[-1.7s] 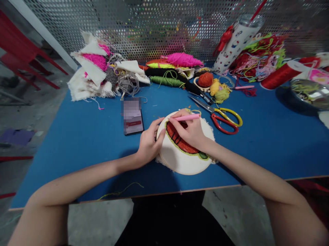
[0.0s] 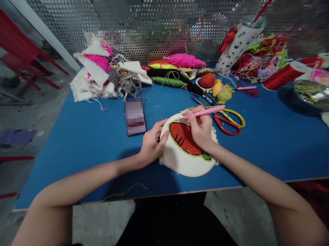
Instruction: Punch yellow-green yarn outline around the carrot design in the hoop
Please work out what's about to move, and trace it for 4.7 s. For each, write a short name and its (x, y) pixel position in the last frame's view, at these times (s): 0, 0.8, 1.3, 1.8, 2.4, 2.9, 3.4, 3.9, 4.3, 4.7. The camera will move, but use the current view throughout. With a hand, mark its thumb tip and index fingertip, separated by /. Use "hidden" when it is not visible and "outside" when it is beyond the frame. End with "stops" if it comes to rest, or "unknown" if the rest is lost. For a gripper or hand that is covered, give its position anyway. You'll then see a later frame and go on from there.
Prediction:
pink punch needle: (208, 111) (204, 112) (207, 111) (204, 111) (204, 111) (210, 109) (200, 114) (208, 110) (202, 114) (204, 114)
right hand: (188, 112)/(188, 119) (184, 113)/(184, 120) (186, 112)/(187, 119) (186, 112)/(186, 119) (185, 112)/(187, 118) (190, 109)/(192, 118) (179, 116)/(183, 123) (189, 110)/(191, 120) (182, 116)/(186, 122) (183, 115)/(187, 123)

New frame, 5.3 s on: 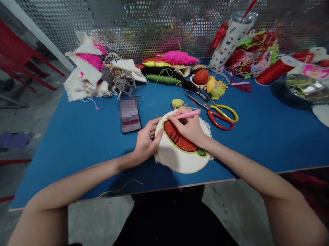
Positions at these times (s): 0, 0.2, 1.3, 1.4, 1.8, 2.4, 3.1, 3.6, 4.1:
embroidery hoop with carrot design: (182, 141) (183, 142) (187, 148) stops
pink punch needle: (187, 115) (187, 114) (186, 124) stops
small yellow-green yarn ball with strand: (177, 104) (177, 104) (176, 102) (175, 101) (170, 98) (172, 100) (171, 97) stops
left hand: (163, 130)/(163, 119) (163, 129)/(164, 120) (171, 114)/(173, 102) (172, 111)/(176, 94) (179, 104)/(179, 111) (153, 86)/(145, 107) (138, 118)/(131, 93) (155, 112)/(150, 93) (174, 112)/(175, 111)
right hand: (169, 116)/(177, 122) (169, 115)/(175, 122) (179, 104)/(185, 106) (177, 101)/(183, 104) (189, 85)/(186, 94) (174, 98)/(176, 102) (174, 92)/(173, 104) (171, 97)/(171, 106) (175, 112)/(170, 108)

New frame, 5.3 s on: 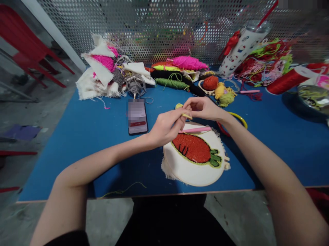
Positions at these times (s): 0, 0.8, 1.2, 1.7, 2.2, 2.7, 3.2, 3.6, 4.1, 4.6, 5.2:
small yellow-green yarn ball with strand: (179, 107) (185, 116) (178, 119) (183, 111) (184, 111) (179, 114) (184, 113) (181, 116) (178, 122) (176, 119) (174, 122)
left hand: (185, 117)/(191, 121) (183, 111)/(183, 118) (173, 104)/(182, 111) (142, 123)/(135, 98) (135, 113)/(128, 91) (177, 131)/(179, 105) (184, 118)/(186, 124) (173, 133)/(173, 137) (179, 126)/(178, 118) (175, 121)/(178, 125) (171, 128)/(180, 123)
right hand: (185, 112)/(184, 114) (190, 103)/(182, 104) (181, 112)/(182, 113) (189, 97)/(186, 105) (187, 98)/(186, 105) (176, 115)/(179, 117) (184, 110)/(179, 115) (189, 94)/(190, 98) (175, 121)/(174, 123) (179, 117)/(179, 118) (175, 128)/(170, 123)

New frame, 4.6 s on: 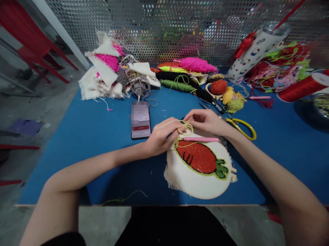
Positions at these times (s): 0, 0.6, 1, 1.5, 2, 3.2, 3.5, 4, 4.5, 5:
small yellow-green yarn ball with strand: (183, 126) (180, 129) (180, 125) (180, 125) (185, 127) (183, 120) (183, 118) (179, 110) (192, 95) (191, 96)
left hand: (182, 129)/(186, 133) (177, 135)/(187, 131) (160, 129)/(152, 97) (161, 135)/(162, 122) (192, 129)/(193, 110) (189, 126)/(186, 119) (189, 118)/(187, 123) (190, 130)/(181, 138) (194, 129)/(195, 118) (138, 128)/(135, 105)
right hand: (186, 124)/(185, 124) (182, 136)/(176, 130) (190, 114)/(190, 115) (190, 116)/(190, 117) (188, 122)/(187, 122) (183, 120)/(183, 118) (192, 114)/(182, 117) (198, 94)/(199, 96) (190, 117)/(183, 113) (187, 120)/(189, 120)

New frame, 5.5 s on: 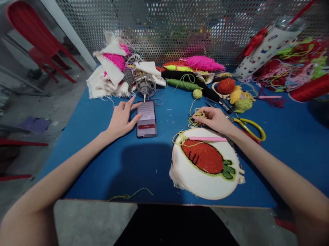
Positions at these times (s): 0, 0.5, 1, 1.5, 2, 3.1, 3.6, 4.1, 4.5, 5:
embroidery hoop with carrot design: (205, 163) (205, 163) (205, 163) (205, 163) (205, 163) (205, 163) (205, 163) (205, 163) (208, 165) (200, 153)
pink punch needle: (207, 139) (207, 139) (207, 139) (207, 139) (207, 139) (207, 139) (207, 139) (207, 139) (207, 139) (200, 127)
left hand: (142, 115)/(138, 96) (145, 121)/(145, 114) (155, 119)/(149, 100) (154, 119)/(147, 101) (155, 133)/(149, 109) (181, 141)/(179, 140) (197, 136)/(199, 123) (177, 151)/(175, 140) (185, 149)/(180, 138) (177, 139)/(174, 129)
right hand: (193, 120)/(194, 119) (193, 119)/(194, 119) (200, 119)/(195, 109) (199, 119)/(195, 111) (199, 120)/(195, 112) (213, 129)/(205, 133) (205, 124)/(205, 125) (238, 120)/(237, 111) (219, 154)/(213, 151) (213, 123)/(208, 113)

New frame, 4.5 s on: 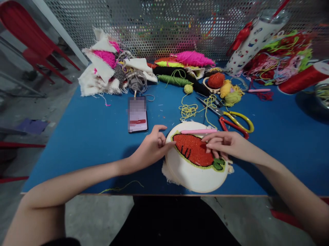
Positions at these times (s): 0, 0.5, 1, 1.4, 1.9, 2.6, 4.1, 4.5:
embroidery hoop with carrot design: (196, 156) (188, 145) (187, 145) (189, 147) (187, 146) (186, 143) stops
pink punch needle: (199, 131) (187, 120) (188, 118) (185, 120) (185, 120) (185, 118) (184, 125) (201, 117)
left hand: (173, 142)/(169, 132) (165, 133)/(163, 123) (165, 132)/(163, 124) (166, 135)/(167, 123) (164, 135)/(166, 122) (164, 132)/(164, 118) (168, 133)/(164, 126) (168, 133)/(164, 125)
right hand: (205, 145)/(201, 143) (198, 116)/(195, 107) (209, 98)/(201, 101) (189, 106)/(188, 100) (196, 97)/(197, 96) (176, 125)/(176, 121) (173, 126)/(173, 128) (186, 117)/(186, 124)

